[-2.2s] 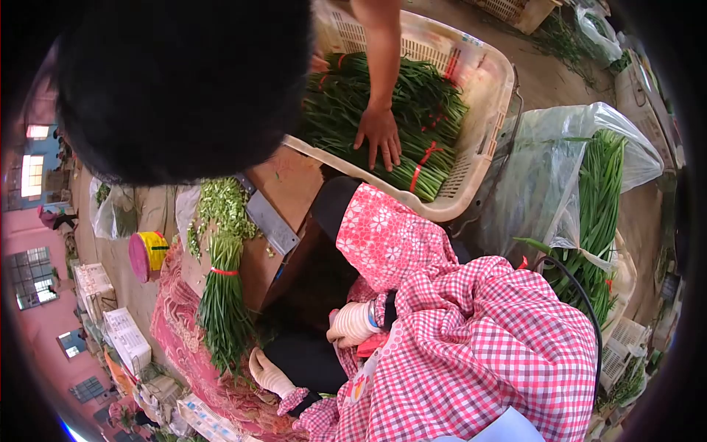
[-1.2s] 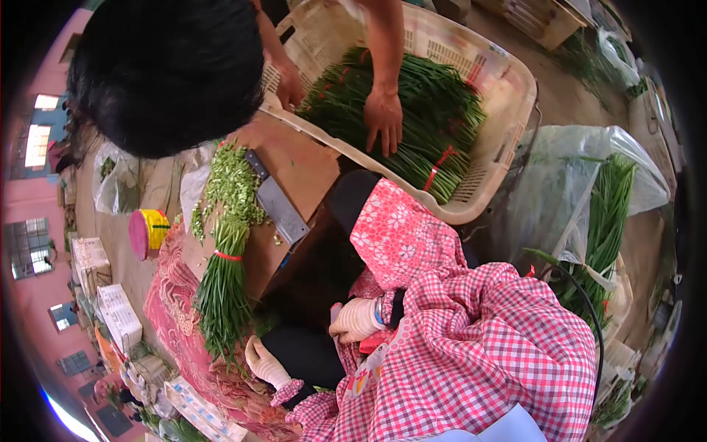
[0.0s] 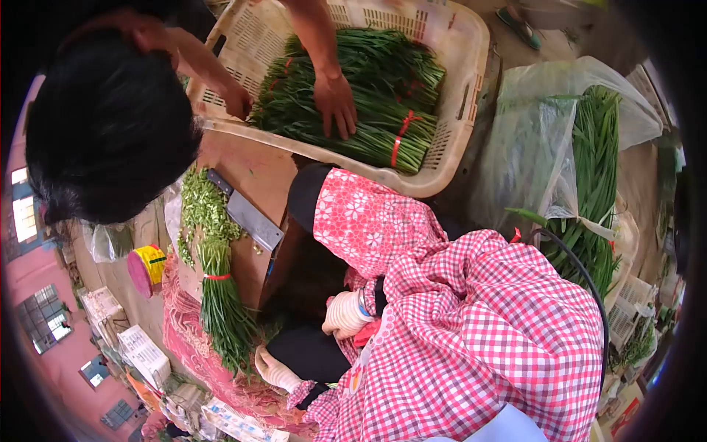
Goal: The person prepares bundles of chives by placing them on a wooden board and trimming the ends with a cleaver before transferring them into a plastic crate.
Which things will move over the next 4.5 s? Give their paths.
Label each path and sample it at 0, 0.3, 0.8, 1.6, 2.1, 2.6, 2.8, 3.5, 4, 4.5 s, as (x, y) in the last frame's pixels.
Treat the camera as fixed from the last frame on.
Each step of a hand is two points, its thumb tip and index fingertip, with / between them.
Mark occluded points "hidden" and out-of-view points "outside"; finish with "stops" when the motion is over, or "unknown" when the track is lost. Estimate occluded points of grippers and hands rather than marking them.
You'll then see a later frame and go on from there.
right hand: (341, 336)/(334, 331) (328, 332)/(306, 324) (284, 100)/(279, 99) (291, 102)/(287, 95) (290, 106)/(290, 100) (291, 108)/(289, 103) (293, 103)/(294, 101) (273, 240)/(233, 243) (310, 329)/(302, 318) (326, 351)/(317, 342)

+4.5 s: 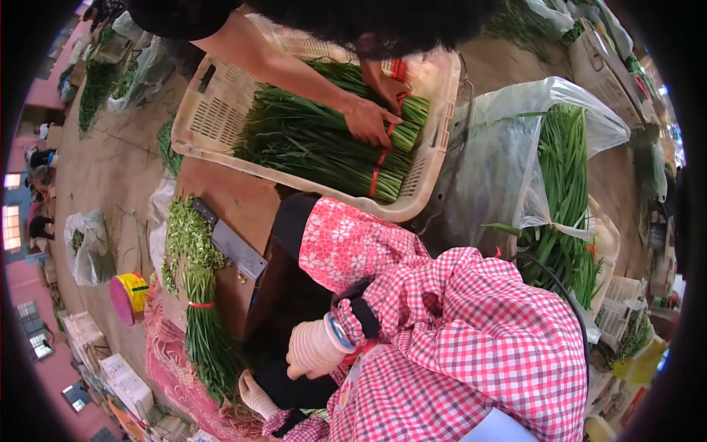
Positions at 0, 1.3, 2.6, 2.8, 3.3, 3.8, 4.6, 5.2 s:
right hand: (314, 374)/(305, 366) (327, 365)/(321, 359) (348, 373)/(335, 368) (343, 377)/(334, 372) (345, 374)/(336, 371) (345, 374)/(339, 365) (345, 373)/(339, 366) (341, 81)/(337, 79)

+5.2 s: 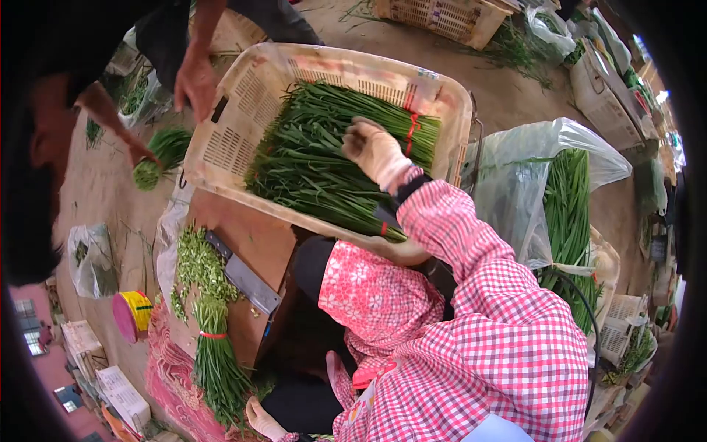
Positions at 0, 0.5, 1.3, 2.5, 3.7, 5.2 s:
bundle of chives with red band: (370, 115) (370, 115) (378, 93) (264, 310) (279, 287) (282, 303)
right hand: (359, 126)/(355, 124) (412, 116)/(403, 136) (387, 100)/(412, 103) (251, 300)/(228, 271) (243, 238)/(212, 258) (219, 269)/(212, 260)

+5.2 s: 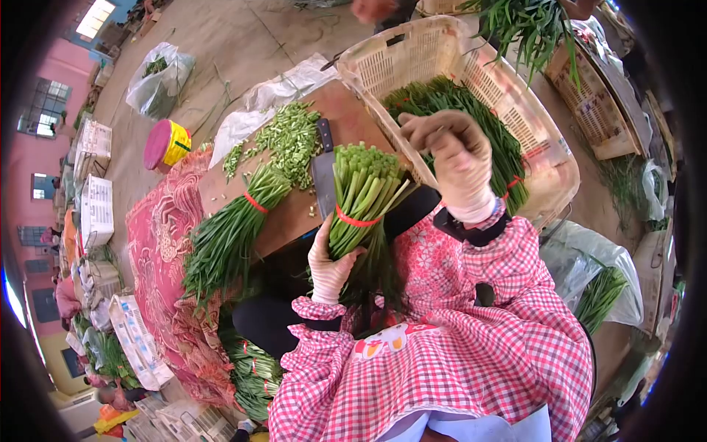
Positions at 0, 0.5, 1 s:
bundle of chives with red band: (362, 219) (326, 242) (323, 251)
left hand: (363, 248)/(334, 214) (337, 274)/(302, 245) (339, 284)/(299, 254)
right hand: (436, 142)/(423, 131) (381, 219)/(372, 196) (354, 246)/(352, 232)

